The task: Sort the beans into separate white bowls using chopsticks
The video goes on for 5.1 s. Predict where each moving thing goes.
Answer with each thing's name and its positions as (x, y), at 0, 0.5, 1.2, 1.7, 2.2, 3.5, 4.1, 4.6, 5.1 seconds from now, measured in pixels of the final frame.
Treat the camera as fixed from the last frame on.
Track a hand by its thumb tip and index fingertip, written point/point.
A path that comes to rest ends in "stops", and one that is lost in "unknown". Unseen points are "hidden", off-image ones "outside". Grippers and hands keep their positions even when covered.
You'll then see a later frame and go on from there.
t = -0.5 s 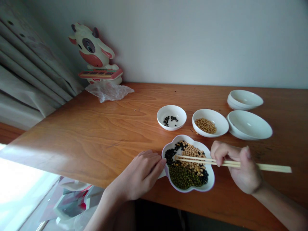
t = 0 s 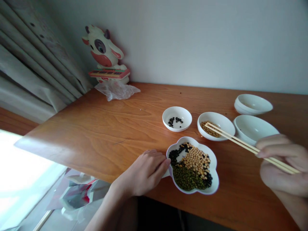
pair of wooden chopsticks: (255, 150) (249, 152) (244, 163) (243, 165) (250, 161) (249, 166) (260, 144) (250, 169) (251, 163)
right hand: outside/(257, 156) outside/(254, 157) (272, 148)/(233, 165) (264, 150)/(230, 166) (290, 149)/(240, 165) (286, 156)/(239, 169) outside/(272, 153) (277, 154)/(235, 173) (285, 150)/(238, 165)

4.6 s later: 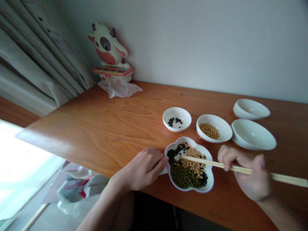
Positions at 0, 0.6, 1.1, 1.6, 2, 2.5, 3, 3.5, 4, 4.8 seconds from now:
pair of wooden chopsticks: (244, 170) (246, 164) (246, 167) (263, 146) (255, 162) (250, 167) (252, 166) (261, 149) (249, 170) (241, 168)
right hand: (270, 157)/(230, 173) (278, 153)/(234, 167) (269, 155)/(231, 168) outside/(283, 156) outside/(248, 164) (268, 156)/(231, 169) (303, 162)/(241, 169) outside/(270, 157) (274, 156)/(232, 172) (262, 156)/(227, 172)

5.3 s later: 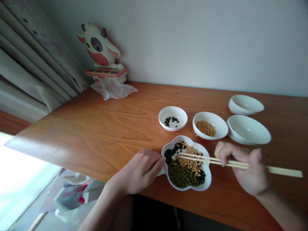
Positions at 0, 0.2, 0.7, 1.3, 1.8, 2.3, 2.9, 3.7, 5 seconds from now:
pair of wooden chopsticks: (240, 165) (236, 165) (239, 168) (235, 167) (251, 153) (253, 155) (230, 165) (230, 162) (233, 164)
right hand: (272, 152)/(228, 169) (262, 154)/(223, 170) (257, 154)/(224, 171) (253, 154)/(222, 172) outside/(253, 161) outside/(248, 159) (248, 152)/(220, 169) (248, 147)/(220, 167) (257, 149)/(224, 168)

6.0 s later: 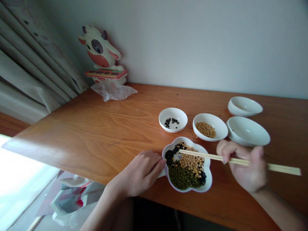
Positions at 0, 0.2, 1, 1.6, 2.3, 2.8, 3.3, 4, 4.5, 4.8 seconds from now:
pair of wooden chopsticks: (240, 162) (240, 163) (231, 164) (250, 158) (244, 163) (241, 163) (242, 165) (238, 167) stops
right hand: (266, 146)/(228, 165) (268, 149)/(228, 166) (247, 150)/(219, 168) (293, 146)/(240, 160) (274, 151)/(230, 166) (265, 151)/(227, 166) (268, 151)/(229, 168) (258, 153)/(226, 170) (258, 155)/(224, 170) (253, 153)/(223, 170)

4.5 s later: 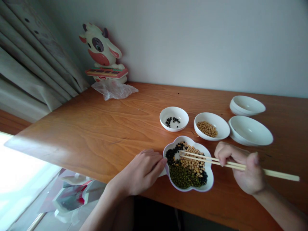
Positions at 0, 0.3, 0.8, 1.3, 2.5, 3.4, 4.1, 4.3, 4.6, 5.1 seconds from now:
pair of wooden chopsticks: (239, 166) (239, 165) (241, 164) (245, 165) (255, 143) (242, 162) (249, 163) (260, 152) (265, 149) (230, 163)
right hand: (262, 154)/(226, 169) (257, 153)/(225, 170) (273, 151)/(229, 167) (269, 153)/(230, 168) outside/(262, 150) (254, 151)/(225, 164) (275, 152)/(232, 165) outside/(254, 155) outside/(256, 148) (245, 152)/(217, 164)

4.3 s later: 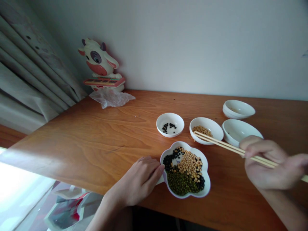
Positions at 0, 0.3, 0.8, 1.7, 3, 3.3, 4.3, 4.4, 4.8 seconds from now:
pair of wooden chopsticks: (250, 155) (255, 151) (225, 166) (225, 165) (234, 167) (250, 146) (236, 145) (235, 142) (231, 136)
left hand: (164, 165)/(161, 179) (164, 165)/(161, 179) (164, 165)/(161, 180) (164, 165)/(161, 180) (164, 165)/(160, 180) (164, 166)/(161, 180) (165, 163)/(155, 177) (165, 163)/(154, 175) (164, 155)/(152, 163)
right hand: outside/(246, 158) (307, 148)/(248, 151) (237, 156)/(213, 168) (241, 152)/(215, 167) (253, 156)/(221, 169) outside/(252, 151) (267, 130)/(224, 145) (265, 126)/(222, 142) (254, 122)/(221, 135)

